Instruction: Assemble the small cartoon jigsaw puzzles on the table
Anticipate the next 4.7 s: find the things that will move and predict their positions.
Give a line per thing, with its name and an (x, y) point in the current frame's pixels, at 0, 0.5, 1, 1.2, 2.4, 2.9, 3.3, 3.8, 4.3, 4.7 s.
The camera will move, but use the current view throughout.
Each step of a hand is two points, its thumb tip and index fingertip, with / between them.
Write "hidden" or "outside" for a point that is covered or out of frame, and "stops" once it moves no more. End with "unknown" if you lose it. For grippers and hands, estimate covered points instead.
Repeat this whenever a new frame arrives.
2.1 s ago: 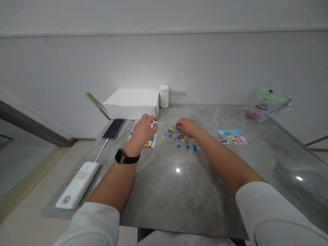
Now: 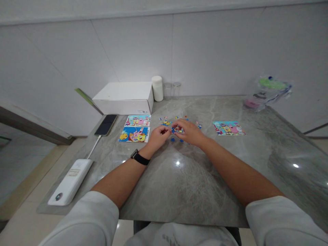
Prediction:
teal-blue puzzle piece: (172, 131) (172, 130) (172, 133) (171, 133) (171, 139) (170, 139) (169, 139) (142, 118) (155, 125) (158, 130)
left hand: (171, 131)/(170, 133) (172, 131)/(171, 134) (170, 141)/(172, 139) (169, 140)/(171, 139) (168, 140)/(169, 139) (167, 140)/(169, 140) (167, 141)/(168, 139) (148, 116)/(148, 112) (156, 126)/(157, 123) (158, 131)/(159, 129)
right hand: (175, 133)/(172, 129) (175, 132)/(171, 129) (179, 135)/(174, 133) (179, 137)/(174, 134) (173, 140)/(173, 139) (172, 140)/(171, 139) (171, 140)/(171, 139) (177, 127)/(177, 128) (180, 125)/(179, 126) (176, 134)/(175, 133)

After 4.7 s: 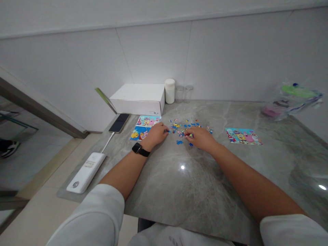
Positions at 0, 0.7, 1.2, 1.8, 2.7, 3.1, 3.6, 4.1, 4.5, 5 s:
teal-blue puzzle piece: (168, 132) (168, 133) (170, 146) (172, 148) stops
left hand: (167, 133)/(169, 131) (169, 134)/(168, 131) (169, 149)/(169, 148) (169, 149)/(169, 146) (172, 128)/(172, 126) (178, 127)/(178, 126) (183, 125)/(182, 124) (181, 124)/(181, 123) (179, 123)/(179, 124) (178, 128)/(178, 127)
right hand: (186, 137)/(185, 137) (186, 136)/(185, 136) (180, 145)/(179, 143) (181, 141)/(180, 141) (209, 135)/(205, 134) (208, 135)/(204, 134) (207, 134)/(203, 135) stops

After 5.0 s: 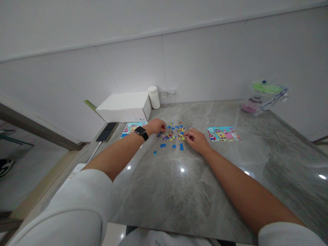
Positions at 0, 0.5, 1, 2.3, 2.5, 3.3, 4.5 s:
blue puzzle piece: hidden (170, 125) (161, 133) (160, 145) stops
left hand: (163, 131)/(163, 130) (169, 128)/(169, 126) (161, 134)/(161, 133) (158, 146)/(160, 146) (158, 147)/(160, 147) (157, 147)/(159, 147) (153, 141)/(159, 138)
right hand: (186, 136)/(183, 137) (186, 136)/(184, 137) (185, 138)/(182, 138) (165, 149)/(163, 149) (165, 149)/(162, 149) (165, 150)/(161, 149) (170, 143)/(167, 140)

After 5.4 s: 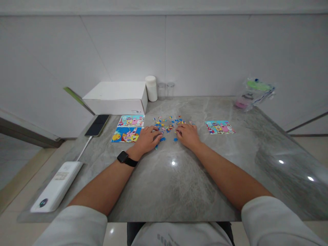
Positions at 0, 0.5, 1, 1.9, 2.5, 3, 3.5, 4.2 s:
left hand: (162, 136)/(162, 134) (162, 138)/(164, 132) (163, 140)/(164, 135) (159, 133)/(161, 130) (155, 131)/(155, 125) (156, 131)/(156, 130) (153, 132)/(152, 127) (155, 131)/(155, 130)
right hand: (177, 132)/(176, 131) (169, 138)/(165, 132) (173, 134)/(171, 134) (179, 129)/(174, 124) (180, 123)/(175, 122) (182, 122)/(177, 119) (169, 123)/(165, 121) (159, 117)/(158, 117)

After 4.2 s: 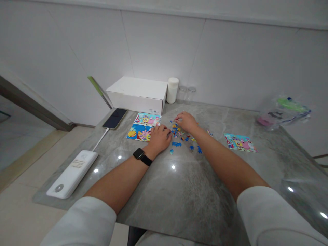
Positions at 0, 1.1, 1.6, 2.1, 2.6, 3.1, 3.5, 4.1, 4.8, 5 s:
yellow puzzle piece: hidden (176, 124) (174, 128) (168, 134) hidden hidden hidden hidden hidden hidden
left hand: (171, 135)/(171, 133) (167, 133)/(171, 128) (172, 130)/(171, 130) (168, 135)/(167, 136) (165, 140)/(165, 139) (171, 154)/(172, 150) (171, 154)/(176, 150) (172, 154)/(173, 150) (174, 150)/(175, 148) (173, 150)/(175, 148)
right hand: (176, 121)/(175, 121) (178, 126)/(177, 125) (175, 128)/(172, 126) (187, 139)/(183, 137) (186, 145)/(182, 145) (185, 145)/(181, 145) (186, 146)/(181, 146) (185, 146)/(181, 146) (185, 146)/(181, 146) (183, 148)/(178, 148)

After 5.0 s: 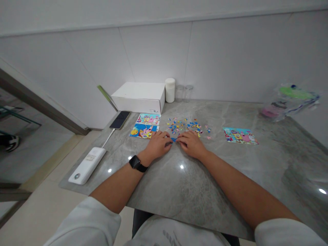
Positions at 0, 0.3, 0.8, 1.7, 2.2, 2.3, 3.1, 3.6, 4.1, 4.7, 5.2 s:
blue and yellow puzzle piece: hidden hidden hidden hidden hidden hidden (187, 117) (178, 141) (178, 144) (174, 150) (173, 154)
left hand: (171, 145)/(173, 143) (172, 145)/(173, 144) (172, 145)/(173, 144) (164, 135)/(165, 135) (163, 133)/(165, 133) (162, 133)/(164, 133) (156, 130)/(159, 127) (174, 143)/(174, 142) (172, 143)/(171, 145) (163, 137)/(164, 135) (162, 139)/(163, 138)
right hand: (180, 143)/(176, 143) (179, 144)/(175, 144) (179, 144)/(175, 143) (213, 120)/(208, 118) (206, 125)/(204, 124) (200, 123)/(199, 121) (187, 120)/(186, 119) (177, 142)/(179, 139) (178, 148)/(177, 140) (175, 153)/(171, 147) (175, 153)/(172, 150)

